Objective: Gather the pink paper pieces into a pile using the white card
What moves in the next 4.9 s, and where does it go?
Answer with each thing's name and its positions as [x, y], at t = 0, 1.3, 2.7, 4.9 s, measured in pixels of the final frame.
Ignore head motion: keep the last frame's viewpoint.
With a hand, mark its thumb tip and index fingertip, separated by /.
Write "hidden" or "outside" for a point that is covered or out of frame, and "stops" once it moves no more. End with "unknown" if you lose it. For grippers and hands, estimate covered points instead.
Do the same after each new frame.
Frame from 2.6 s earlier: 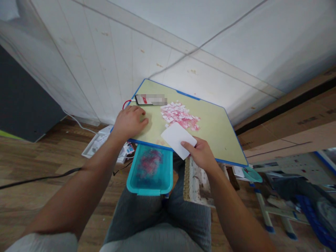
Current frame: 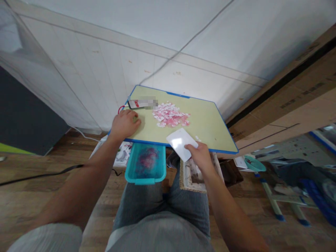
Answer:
white card: [182, 143] [186, 139] [187, 134] [220, 130]
right hand: [187, 146]/[186, 148] [192, 143]/[190, 142] [190, 138]/[189, 138] [225, 135]/[224, 132]

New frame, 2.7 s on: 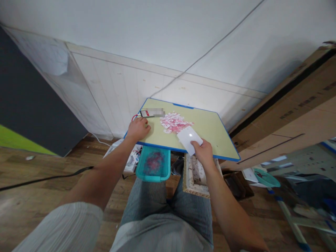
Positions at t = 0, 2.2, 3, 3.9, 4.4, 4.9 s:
white card: [190, 139] [221, 138] [216, 138] [218, 137] [211, 130] [192, 129]
left hand: [149, 126]/[149, 124] [149, 125]/[148, 123] [149, 125]/[148, 124] [149, 125]/[148, 124] [156, 115]/[155, 113] [160, 107]/[160, 106]
right hand: [193, 142]/[192, 143] [225, 142]/[224, 139] [220, 141]/[219, 139] [219, 141]/[218, 139] [214, 134]/[213, 132] [193, 132]/[194, 133]

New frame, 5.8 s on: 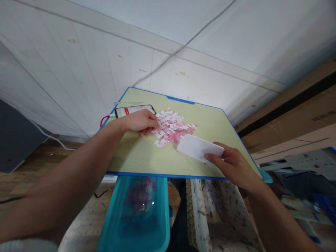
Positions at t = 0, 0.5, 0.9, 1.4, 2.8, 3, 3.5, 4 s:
white card: [200, 149] [204, 146] [204, 149] [211, 160] [169, 184] [187, 154] [193, 150] [192, 151]
right hand: [207, 156]/[206, 157] [211, 152]/[206, 147] [208, 153]/[205, 151] [218, 163]/[219, 164] [179, 186]/[182, 188] [193, 159]/[196, 162] [197, 150]/[202, 154] [197, 151]/[202, 155]

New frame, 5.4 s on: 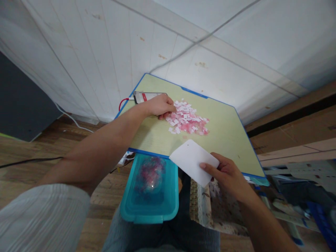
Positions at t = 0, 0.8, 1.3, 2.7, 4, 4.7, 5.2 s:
white card: [194, 162] [187, 154] [210, 142] [219, 165] [246, 166] [230, 144] [232, 148]
small pink paper scrap: hidden hidden hidden hidden hidden [237, 150] [220, 160]
left hand: [176, 114]/[170, 115] [176, 114]/[170, 114] [176, 113]/[170, 115] [150, 131]/[148, 133] [150, 132]/[146, 132] [153, 121]/[147, 125] [153, 122]/[146, 125]
right hand: [203, 164]/[204, 166] [194, 155]/[197, 157] [214, 145]/[217, 148] [231, 171]/[222, 164] [258, 175]/[247, 168] [238, 147]/[235, 146] [236, 154]/[234, 152]

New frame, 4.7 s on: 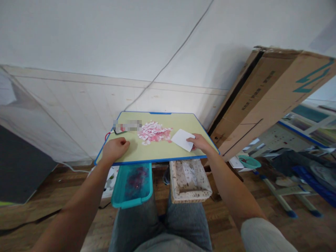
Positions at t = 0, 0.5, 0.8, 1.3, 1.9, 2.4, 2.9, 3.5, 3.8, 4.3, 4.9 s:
white card: [183, 140] [185, 142] [179, 145] [177, 145] [179, 148] [162, 151] [150, 160] [148, 167] [148, 168] [158, 143] [163, 143]
small pink paper scrap: [170, 141] [161, 148] [161, 148] [161, 148] [161, 148] [146, 155] [130, 165] hidden hidden hidden hidden
right hand: [187, 140]/[188, 140] [187, 144]/[188, 144] [182, 147]/[183, 147] [180, 147]/[181, 147] [183, 151]/[184, 152] [166, 153]/[167, 156] [153, 162]/[155, 164] [153, 166]/[154, 165] [154, 166]/[155, 166] [163, 144]/[163, 141] [167, 143]/[167, 143]

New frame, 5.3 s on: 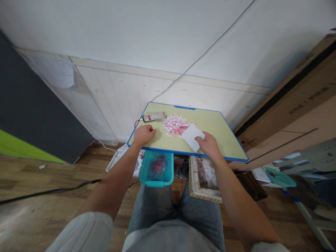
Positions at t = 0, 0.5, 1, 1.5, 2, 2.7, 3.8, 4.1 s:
white card: [193, 137] [199, 139] [202, 139] [200, 140] [202, 140] [201, 138] [214, 149] [212, 149]
right hand: [197, 137]/[197, 138] [205, 140]/[204, 140] [205, 139]/[205, 139] [205, 141]/[205, 140] [207, 142]/[205, 140] [206, 140]/[204, 138] [220, 151]/[219, 150] [218, 152]/[217, 150]

